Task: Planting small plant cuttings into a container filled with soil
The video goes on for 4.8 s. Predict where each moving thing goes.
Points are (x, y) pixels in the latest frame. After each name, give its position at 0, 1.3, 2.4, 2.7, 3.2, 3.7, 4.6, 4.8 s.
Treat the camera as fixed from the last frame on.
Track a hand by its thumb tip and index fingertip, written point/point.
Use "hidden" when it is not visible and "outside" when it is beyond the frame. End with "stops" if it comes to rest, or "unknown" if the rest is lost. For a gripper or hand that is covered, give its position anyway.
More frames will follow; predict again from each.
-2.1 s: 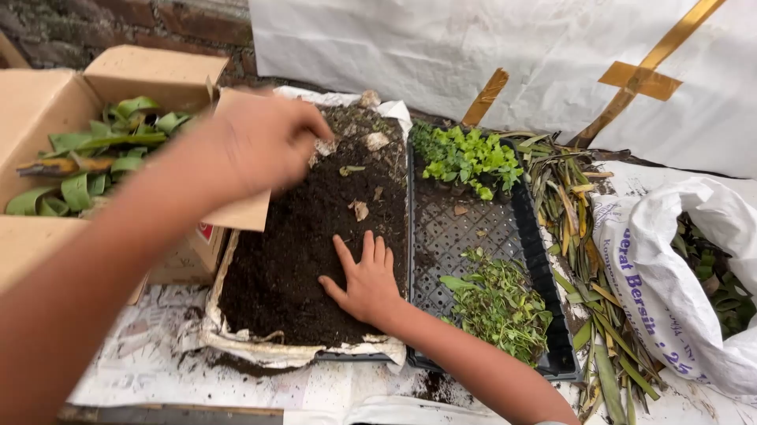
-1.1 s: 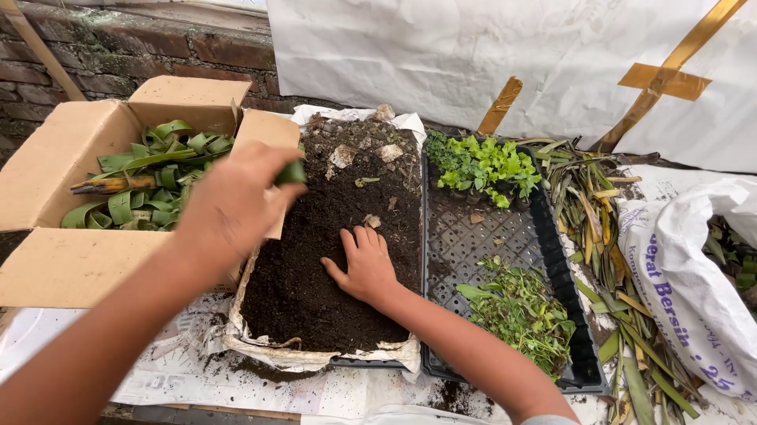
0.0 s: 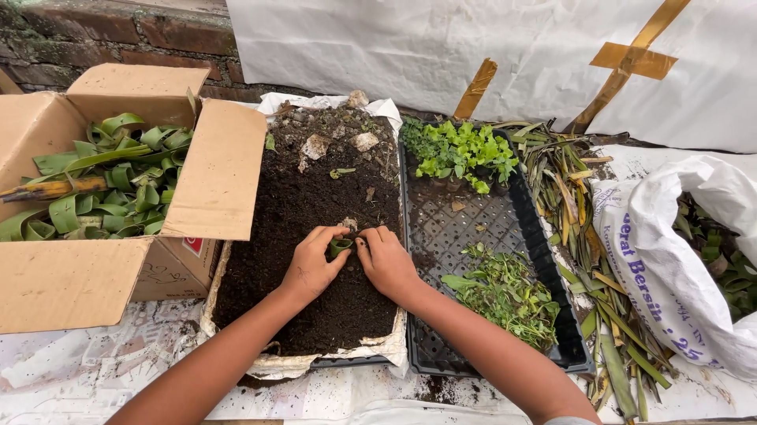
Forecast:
small green rolled-leaf pot: (339, 247) (368, 264) (363, 248) (364, 249) (363, 246) (359, 245) (359, 255) (362, 253)
left hand: (346, 251)/(348, 231) (379, 275)/(377, 240) (372, 264)/(359, 224) (373, 264)/(356, 214) (370, 256)/(358, 219) (364, 261)/(358, 220) (348, 258)/(357, 252) (353, 259)/(362, 249)
right hand: (360, 240)/(361, 237) (397, 185)/(391, 196) (393, 193)/(384, 207) (397, 195)/(384, 205) (385, 194)/(374, 194) (355, 272)/(360, 236) (368, 188)/(366, 183) (372, 223)/(373, 215)

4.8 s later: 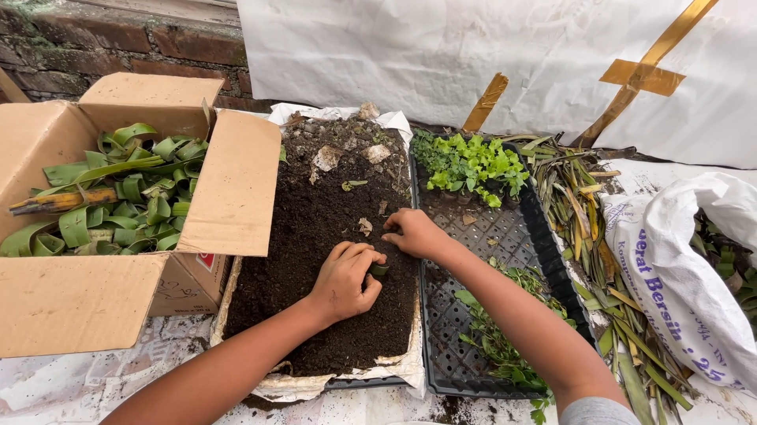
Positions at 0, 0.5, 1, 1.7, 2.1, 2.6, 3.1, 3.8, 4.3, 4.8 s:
dry brown leaf scrap: (364, 226) (360, 225) (365, 195) stops
left hand: (370, 275)/(379, 265) (364, 265)/(375, 261) (380, 275)/(377, 241) (379, 270)/(376, 231) (383, 274)/(371, 232) (376, 277)/(374, 237) (380, 279)/(377, 231) (366, 251)/(366, 255) (357, 244)/(359, 242) (360, 244)/(361, 235)
right hand: (384, 237)/(385, 228) (358, 227)/(356, 220) (401, 242)/(387, 244) (390, 317)/(392, 301) (404, 319)/(386, 313) (387, 261)/(382, 254) (397, 266)/(375, 248) (381, 277)/(377, 261) stops

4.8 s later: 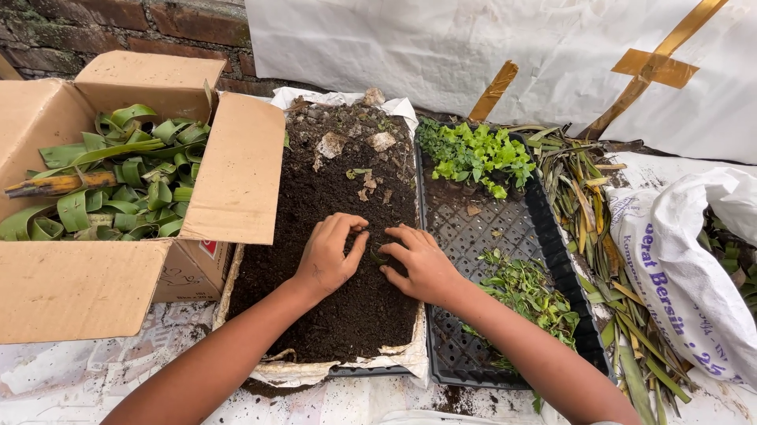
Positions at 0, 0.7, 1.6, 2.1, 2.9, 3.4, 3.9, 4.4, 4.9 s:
small plant cutting with an oval leaf: hidden hidden hidden hidden (508, 232) (403, 233) (393, 217) (377, 247) (384, 246)
left hand: (365, 234)/(367, 225) (386, 267)/(394, 243) (383, 268)/(392, 247) (384, 267)/(393, 248) (379, 271)/(393, 257) (380, 272)/(392, 247) (384, 273)/(374, 226) (381, 271)/(382, 222) (385, 249)/(389, 247)
right hand: (386, 267)/(383, 252) (525, 234)/(517, 226) (577, 272)/(568, 253) (502, 291)/(501, 282) (512, 242)/(504, 240) (412, 248)/(410, 243) (395, 236)/(397, 230) (385, 246)/(385, 239) (387, 250)/(385, 245)

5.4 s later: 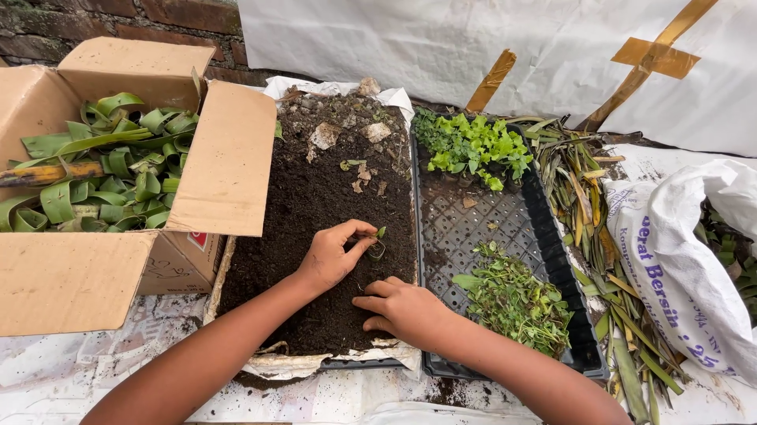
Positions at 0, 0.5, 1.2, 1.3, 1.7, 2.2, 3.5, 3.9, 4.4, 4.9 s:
small plant cutting with an oval leaf: (378, 234) (368, 239) (359, 231) (359, 231) (360, 231) (359, 230) (357, 233) (366, 249) (359, 259) (353, 239)
left hand: (373, 240)/(377, 231) (368, 241)/(370, 226) (368, 239)/(367, 218) (368, 239)/(367, 217) (370, 239)/(366, 217) (369, 239)/(367, 217) (377, 247)/(366, 221) (384, 263)/(382, 230) (381, 258)/(380, 224) (377, 244)/(371, 227)
right hand: (365, 325)/(355, 301) (386, 258)/(379, 254) (396, 256)/(387, 243) (396, 253)/(390, 242) (387, 236)/(382, 229) (387, 239)/(380, 227) (385, 292)/(379, 285) (421, 270)/(411, 256) (396, 284)/(392, 267) (398, 280)/(391, 271)

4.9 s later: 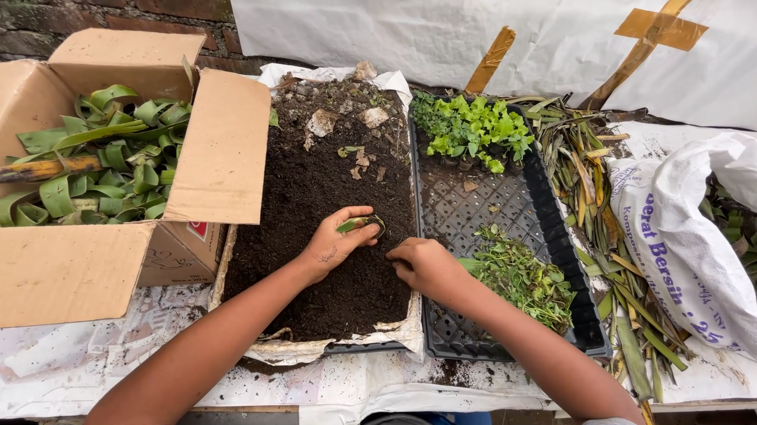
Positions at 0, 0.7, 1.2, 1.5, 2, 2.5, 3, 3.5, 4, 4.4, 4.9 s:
small plant cutting with an oval leaf: (351, 224) (343, 232) (368, 223) (379, 223) (368, 203) (345, 215) (356, 236) (345, 215) (367, 217) (368, 221) (368, 209)
left hand: (375, 228)/(369, 212) (378, 230)/(372, 211) (378, 230)/(382, 211) (378, 222)/(386, 211) (382, 230)/(387, 226) (375, 224)/(376, 216) (381, 228)/(378, 209) (377, 220)/(379, 211) (379, 229)/(385, 224) stops
right hand: (398, 264)/(391, 255) (394, 263)/(385, 255) (395, 239)/(388, 231) (391, 227)/(386, 208) (383, 233)/(387, 207) (394, 262)/(390, 249) (380, 289)/(384, 285) (374, 278)/(371, 271) (392, 235)/(389, 227) (403, 234)/(403, 227) (434, 257)/(426, 243)

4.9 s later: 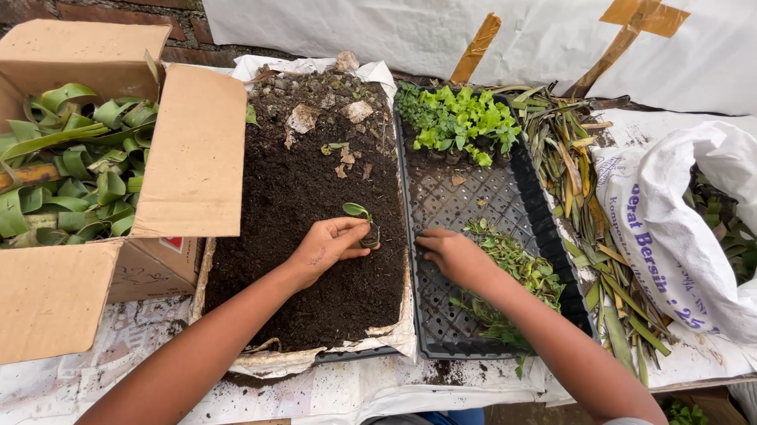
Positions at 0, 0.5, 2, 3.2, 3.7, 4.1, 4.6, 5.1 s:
small plant cutting with an oval leaf: (357, 210) (363, 238) (354, 230) (339, 223) (344, 221) (346, 222) (347, 221) (335, 211)
left hand: (367, 226)/(370, 223) (372, 248)/(361, 210) (373, 237)/(379, 228) (359, 232)/(367, 212) (366, 233)/(368, 212) (364, 233)/(368, 212) (363, 233)/(367, 211) (360, 219)/(366, 216)
right hand: (426, 255)/(417, 241) (429, 258)/(422, 255) (379, 238)/(379, 207) (380, 224)/(372, 217) (370, 222)/(362, 209) (369, 225)/(359, 209) (372, 235)/(363, 215) (373, 261)/(374, 230)

